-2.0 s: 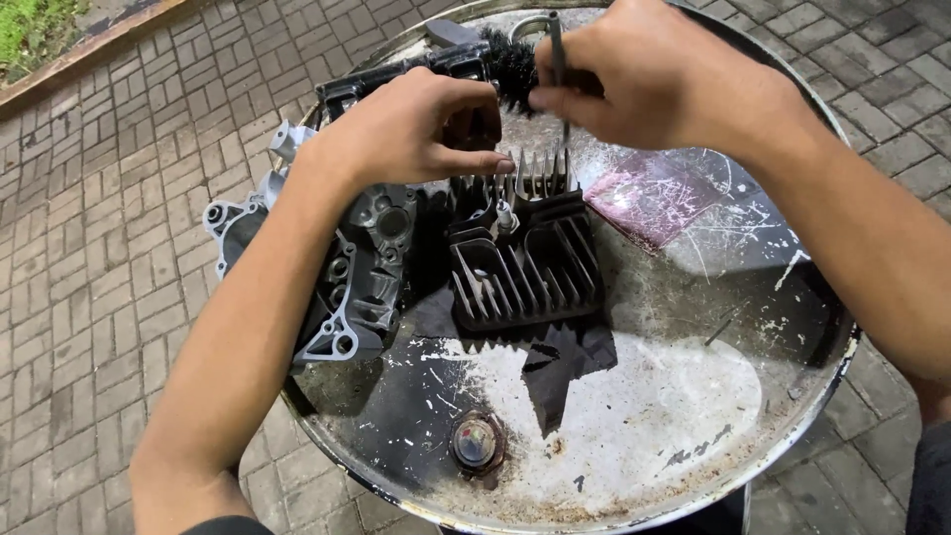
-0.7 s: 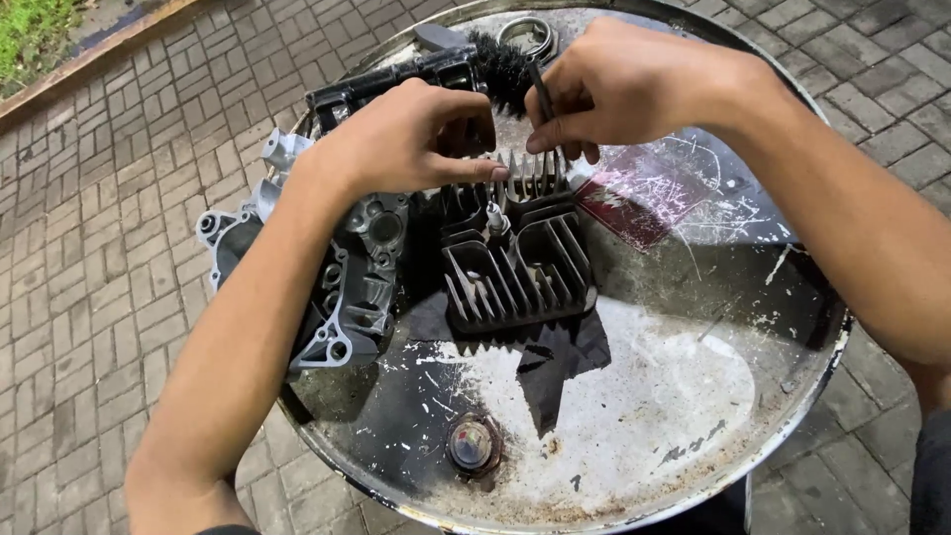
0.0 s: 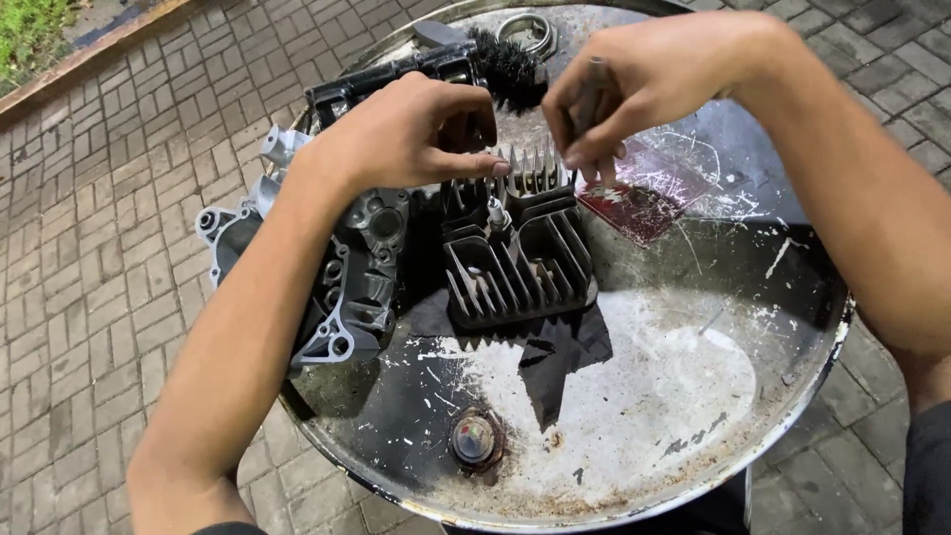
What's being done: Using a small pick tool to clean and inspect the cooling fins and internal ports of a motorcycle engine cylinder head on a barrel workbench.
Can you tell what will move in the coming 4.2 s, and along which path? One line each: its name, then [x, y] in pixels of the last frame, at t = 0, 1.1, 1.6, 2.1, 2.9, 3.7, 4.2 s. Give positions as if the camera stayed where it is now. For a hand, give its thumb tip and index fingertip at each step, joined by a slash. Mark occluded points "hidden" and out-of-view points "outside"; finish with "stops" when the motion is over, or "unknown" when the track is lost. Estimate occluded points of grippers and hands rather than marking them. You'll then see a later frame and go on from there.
black finned cylinder head: [517, 242] [500, 191] stops
thin dark metal pick tool: [584, 122] [577, 39] [610, 117] [603, 103] [604, 106] [592, 121] [591, 131]
left hand: [509, 178]/[471, 154] [487, 176]/[475, 165] [482, 167]/[455, 154] [487, 165]/[435, 152] [493, 167]/[443, 156] [491, 164]/[430, 145] [497, 169]/[442, 157]
right hand: [572, 162]/[581, 169] [612, 21]/[570, 20] [637, 103]/[613, 113] [602, 114]/[604, 104] [600, 112]/[605, 104] [590, 132]/[606, 120] [593, 139]/[605, 129]

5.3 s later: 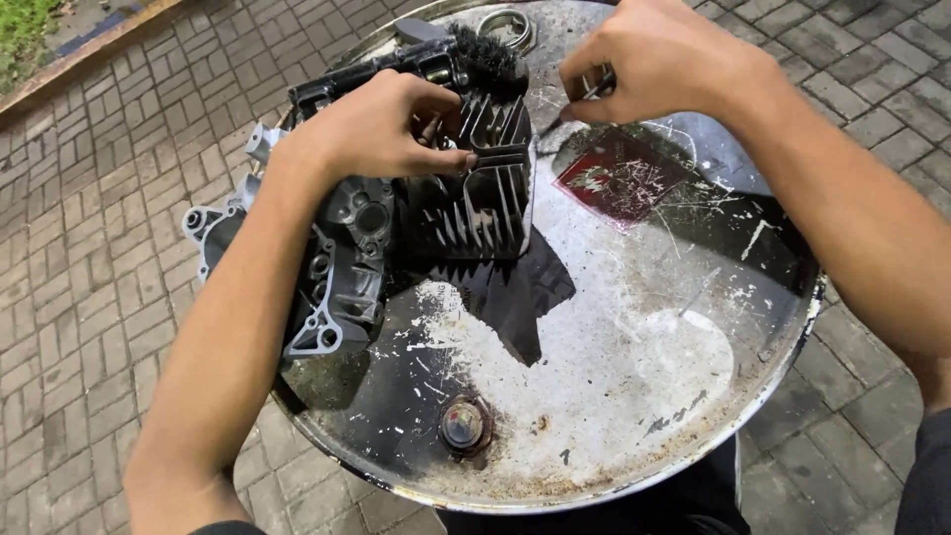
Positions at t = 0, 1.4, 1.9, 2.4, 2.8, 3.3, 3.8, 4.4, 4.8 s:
thin dark metal pick tool: [576, 106] [575, 99] [582, 134] [576, 139] [574, 136] [572, 105] [578, 100] [571, 114] [568, 119]
right hand: [569, 117]/[578, 95] [570, 114]/[578, 100] [577, 148]/[589, 132] [566, 161]/[591, 146] [563, 160]/[588, 143] [572, 114]/[576, 95] [583, 107]/[574, 95] [555, 163]/[550, 151] [545, 165]/[548, 154]

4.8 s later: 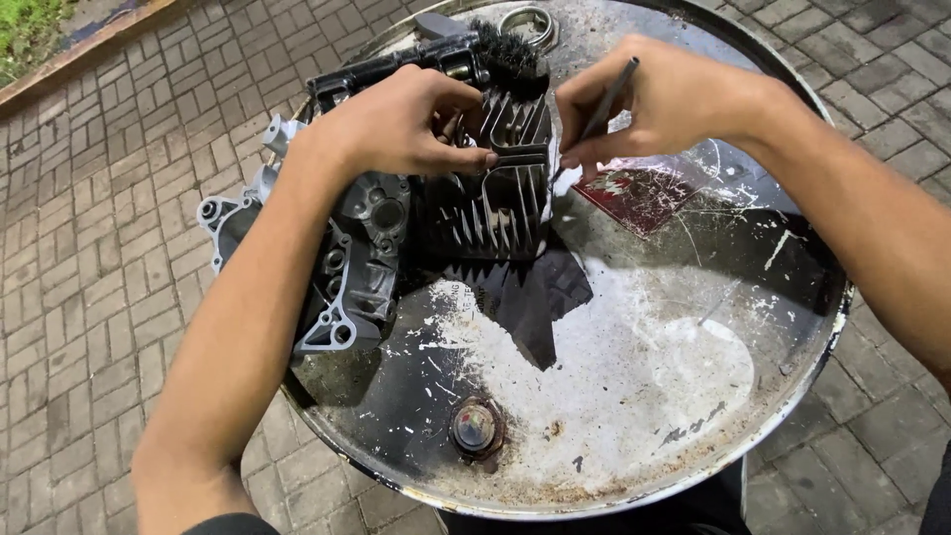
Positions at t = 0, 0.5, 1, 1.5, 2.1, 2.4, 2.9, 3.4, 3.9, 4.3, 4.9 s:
thin dark metal pick tool: [594, 122] [599, 108] [601, 108] [600, 110] [599, 117] [598, 123] [596, 122] [593, 134] [594, 132] [591, 147] [584, 172]
right hand: [568, 168]/[572, 157] [571, 152]/[576, 142] [571, 151]/[576, 142] [570, 152]/[572, 145] [573, 158]/[570, 151] [569, 166]/[566, 156] [573, 159]/[553, 154] [568, 183]/[546, 169] [569, 182]/[545, 169] [570, 205]/[559, 197] [560, 226]/[536, 220]

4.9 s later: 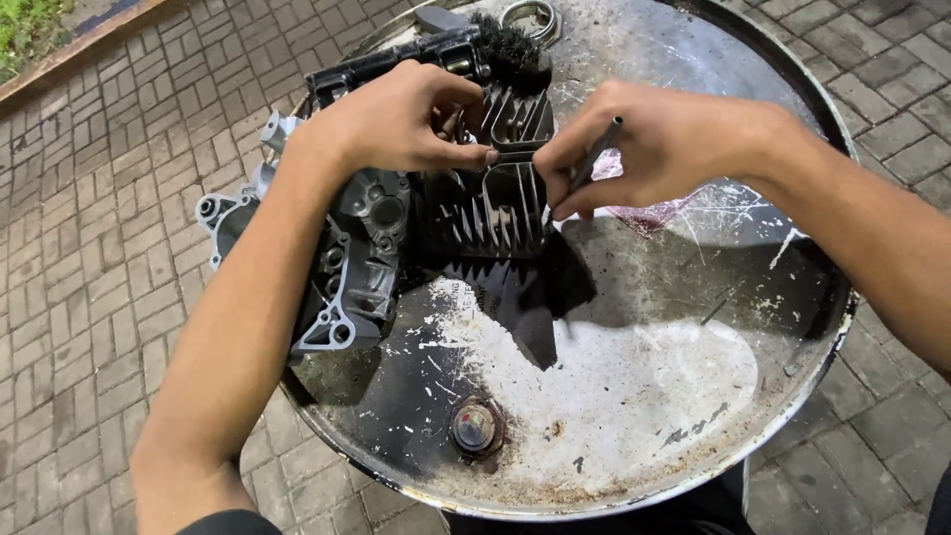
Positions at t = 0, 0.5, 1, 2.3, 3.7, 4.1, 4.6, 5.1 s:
thin dark metal pick tool: [584, 169] [556, 169] [578, 160] [573, 169] [581, 150] [580, 152] [579, 164] [580, 155]
right hand: [560, 225]/[535, 219] [545, 208]/[517, 204] [556, 209]/[547, 206] [555, 215]/[534, 212] [563, 191]/[546, 184] [566, 196]/[539, 182] [560, 216]/[551, 212] [560, 213]/[549, 211]

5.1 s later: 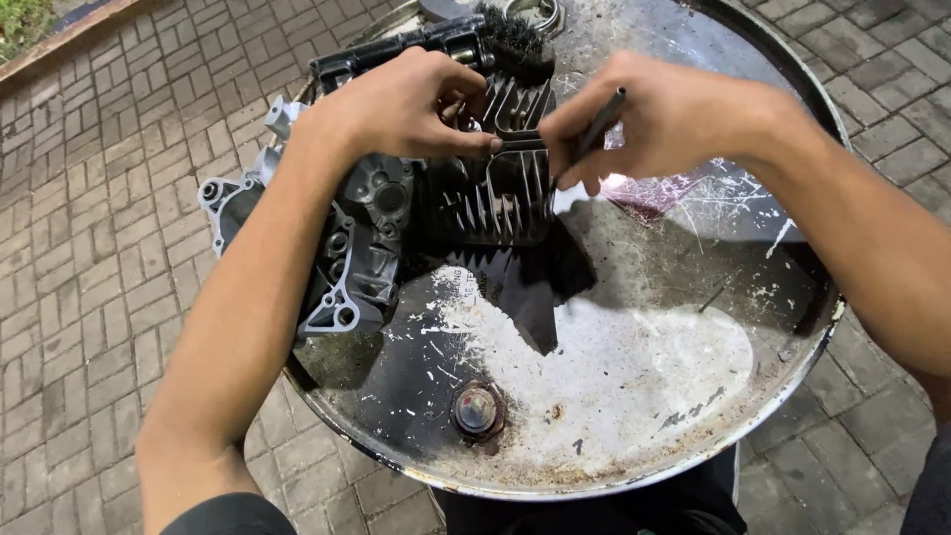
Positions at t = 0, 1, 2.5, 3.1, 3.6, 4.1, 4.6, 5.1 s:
thin dark metal pick tool: [587, 140] [570, 181] [564, 197] [595, 152] [606, 129] [591, 84] [598, 71] [577, 67]
left hand: [498, 148]/[439, 126] [499, 146]/[441, 125] [499, 146]/[438, 124] [495, 148]/[446, 133] [499, 152]/[451, 142] [499, 150]/[474, 142] [502, 151]/[489, 124] [504, 152]/[478, 151]
right hand: [566, 197]/[556, 195] [546, 227]/[530, 219] [542, 237]/[537, 237] [562, 212]/[541, 202] [561, 188]/[560, 186] [539, 116]/[547, 95] [545, 102]/[554, 90] [546, 88]/[551, 80]

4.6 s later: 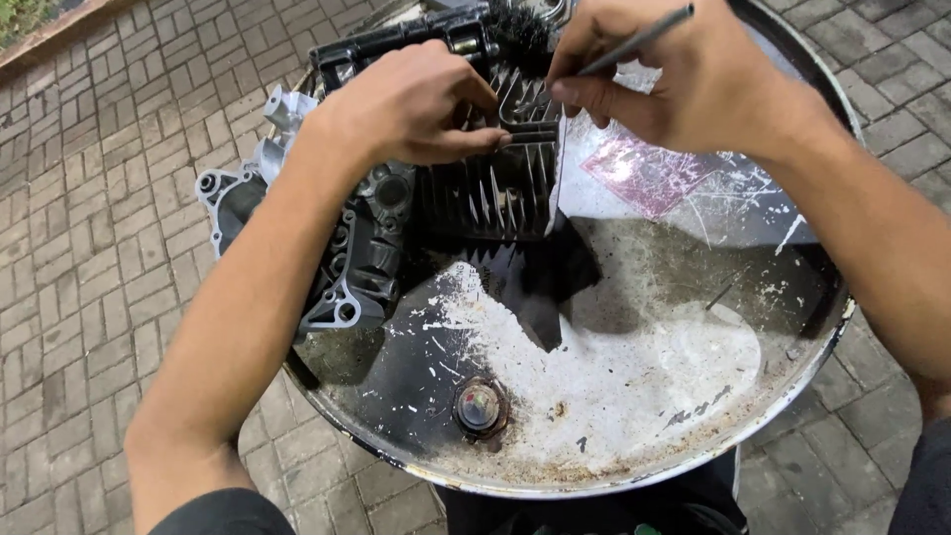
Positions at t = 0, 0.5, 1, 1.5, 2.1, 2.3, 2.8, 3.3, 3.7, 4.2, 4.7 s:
thin dark metal pick tool: [609, 59] [587, 55] [554, 145] [552, 147] [555, 138] [551, 145] [555, 142] [554, 141] [558, 139] [569, 130] [565, 131]
left hand: [507, 143]/[493, 114] [509, 144]/[482, 143] [502, 139]/[456, 147] [501, 140]/[442, 143] [501, 82]/[441, 105] [497, 114]/[442, 121] stops
right hand: [552, 91]/[563, 79] [554, 77]/[559, 68] [531, 161]/[539, 159] [530, 165]/[531, 162] [523, 162]/[532, 161] [525, 163]/[531, 163] [528, 162]/[531, 165] [523, 163]/[530, 159] [530, 153]/[534, 155] [531, 156]/[543, 153] [534, 158]/[546, 154]

